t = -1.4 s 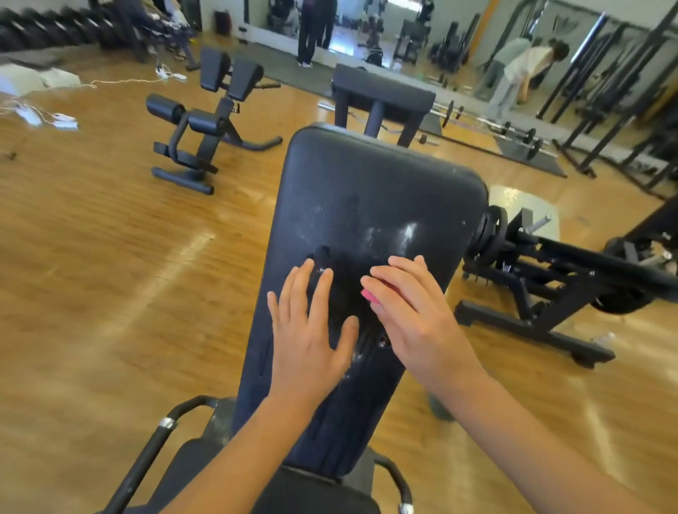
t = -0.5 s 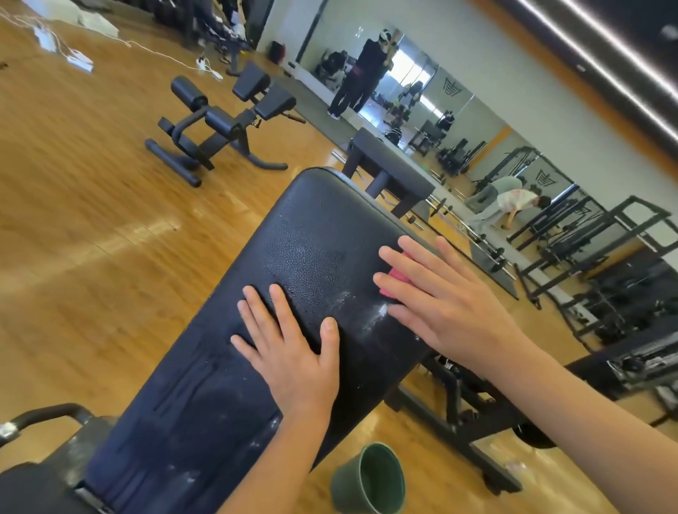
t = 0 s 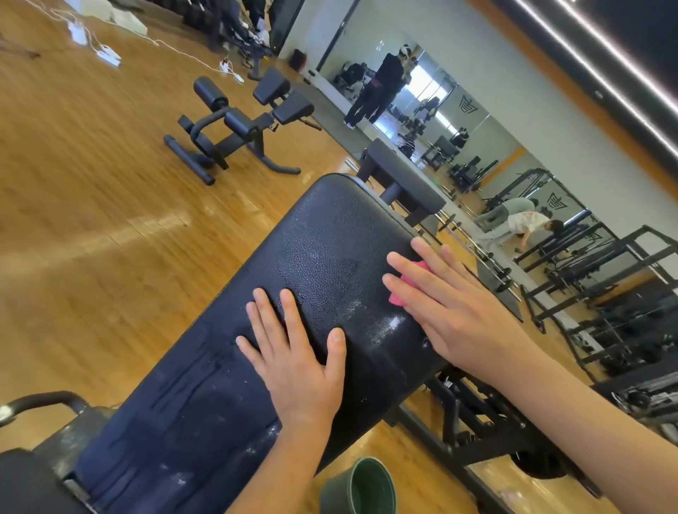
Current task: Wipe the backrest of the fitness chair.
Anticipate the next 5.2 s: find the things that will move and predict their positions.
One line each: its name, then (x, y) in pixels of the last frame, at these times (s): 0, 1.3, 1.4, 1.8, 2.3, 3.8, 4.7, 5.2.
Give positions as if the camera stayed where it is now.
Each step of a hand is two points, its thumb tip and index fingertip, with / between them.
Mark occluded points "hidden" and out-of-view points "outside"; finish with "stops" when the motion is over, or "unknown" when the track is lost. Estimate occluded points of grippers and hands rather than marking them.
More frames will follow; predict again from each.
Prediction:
pink cleaning cloth: (398, 297) (337, 219) (338, 224) (416, 295) (310, 202) (381, 288) (370, 284) (323, 244)
right hand: (418, 303)/(391, 273) (354, 227)/(335, 200) (357, 228)/(337, 199) (431, 302)/(404, 269) (325, 201)/(301, 173) (399, 290)/(371, 255) (388, 288)/(359, 251) (344, 247)/(312, 214)

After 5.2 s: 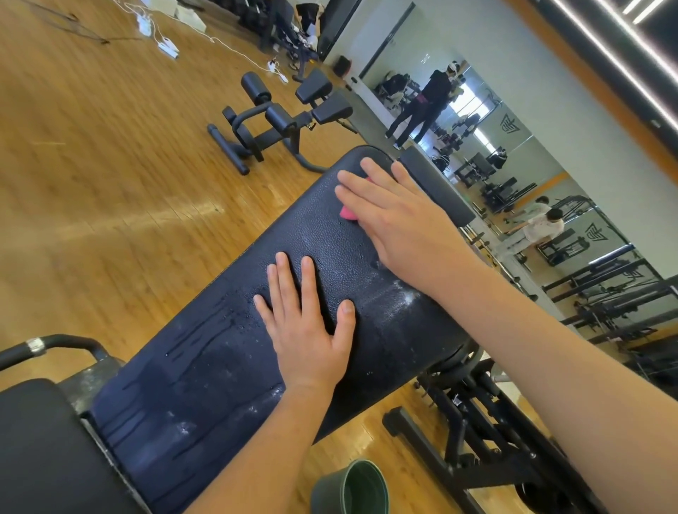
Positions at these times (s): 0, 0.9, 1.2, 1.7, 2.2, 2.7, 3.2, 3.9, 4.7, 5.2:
pink cleaning cloth: (349, 213) (410, 296) (376, 265) (323, 193) (370, 249) (420, 311) (409, 313) (396, 302) (371, 265) (347, 232)
right hand: (369, 218)/(342, 182) (433, 310)/(400, 263) (394, 267)/(369, 231) (336, 194)/(312, 164) (391, 258)/(361, 223) (446, 321)/(416, 283) (434, 321)/(406, 282) (421, 312)/(392, 277) (384, 273)/(370, 241) (348, 231)/(335, 190)

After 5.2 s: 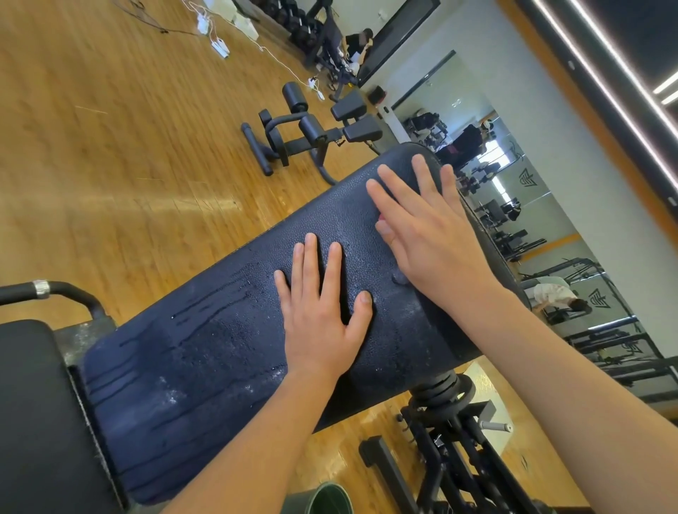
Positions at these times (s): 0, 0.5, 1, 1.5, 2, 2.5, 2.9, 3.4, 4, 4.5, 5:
pink cleaning cloth: (382, 219) (384, 224) (367, 193) (368, 229) (373, 233) (374, 236) (372, 236) (363, 216) (367, 224) stops
left hand: (357, 286)/(330, 243) (358, 288)/(331, 244) (356, 287)/(331, 244) (364, 285)/(339, 237) (385, 250)/(343, 209) (396, 243)/(371, 198) (388, 243)/(359, 203) (374, 222)/(360, 187) (374, 232)/(357, 194) (377, 241)/(349, 198) (370, 235)/(346, 199)
right hand: (385, 218)/(378, 176) (404, 238)/(385, 198) (373, 197)/(360, 157) (363, 242)/(361, 186) (419, 239)/(402, 203) (416, 246)/(403, 204) stops

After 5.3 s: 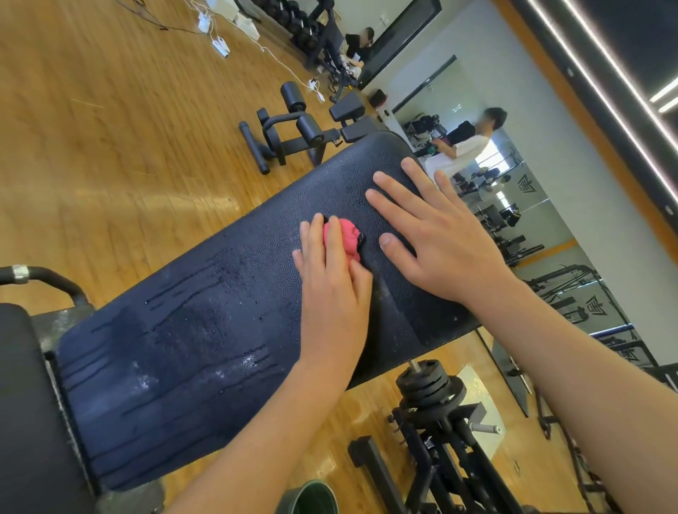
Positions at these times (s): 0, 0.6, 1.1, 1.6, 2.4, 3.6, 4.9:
pink cleaning cloth: (346, 238) (351, 253) (363, 268) (376, 306) (295, 194) (340, 278) (362, 305)
left hand: (346, 262)/(327, 219) (355, 271)/(327, 233) (366, 278)/(338, 243) (385, 324)/(351, 286) (295, 202)/(269, 175) (343, 292)/(312, 256) (361, 314)/(327, 282)

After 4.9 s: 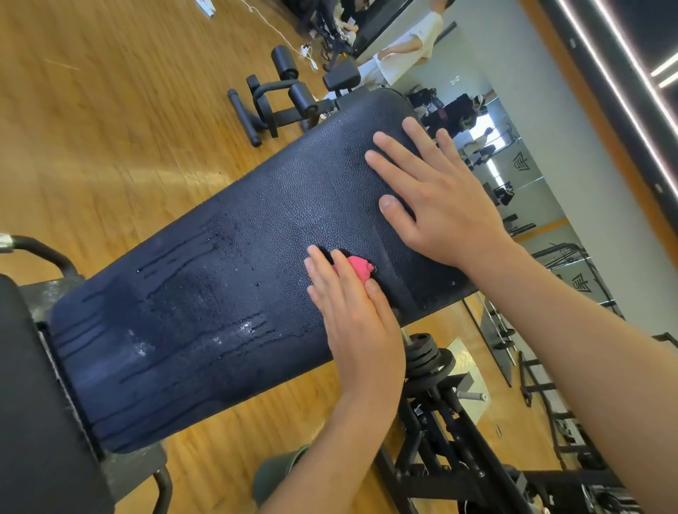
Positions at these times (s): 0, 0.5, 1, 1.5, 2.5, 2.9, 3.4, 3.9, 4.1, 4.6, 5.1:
pink cleaning cloth: (360, 269) (365, 267) (370, 280) (289, 207) (293, 195) (287, 186) (288, 191) (312, 234) stops
left hand: (360, 278)/(325, 246) (363, 285)/(333, 251) (366, 296)/(337, 261) (287, 217)/(255, 188) (284, 203)/(260, 174) (280, 200)/(256, 167) (279, 198)/(254, 172) (311, 246)/(279, 217) (313, 237)/(290, 198) (311, 247)/(277, 217) (308, 239)/(275, 209)
right hand: (386, 192)/(376, 149) (386, 193)/(377, 149) (382, 210)/(370, 170) (366, 231)/(362, 177) stops

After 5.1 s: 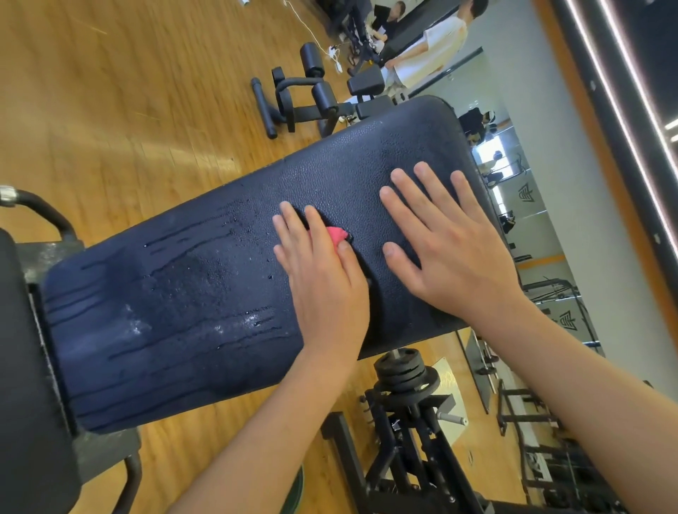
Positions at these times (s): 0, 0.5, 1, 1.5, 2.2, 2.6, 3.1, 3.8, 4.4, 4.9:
pink cleaning cloth: (337, 236) (361, 287) (317, 194) (298, 166) (296, 158) (311, 231) (316, 217) (331, 256) (347, 295) (303, 235)
left hand: (331, 238)/(301, 203) (362, 299)/(336, 255) (312, 202)/(294, 159) (293, 179)/(276, 143) (287, 162)/(269, 138) (308, 245)/(285, 207) (308, 223)/(285, 193) (323, 263)/(300, 227) (344, 309)/(317, 271) (292, 242)/(267, 210)

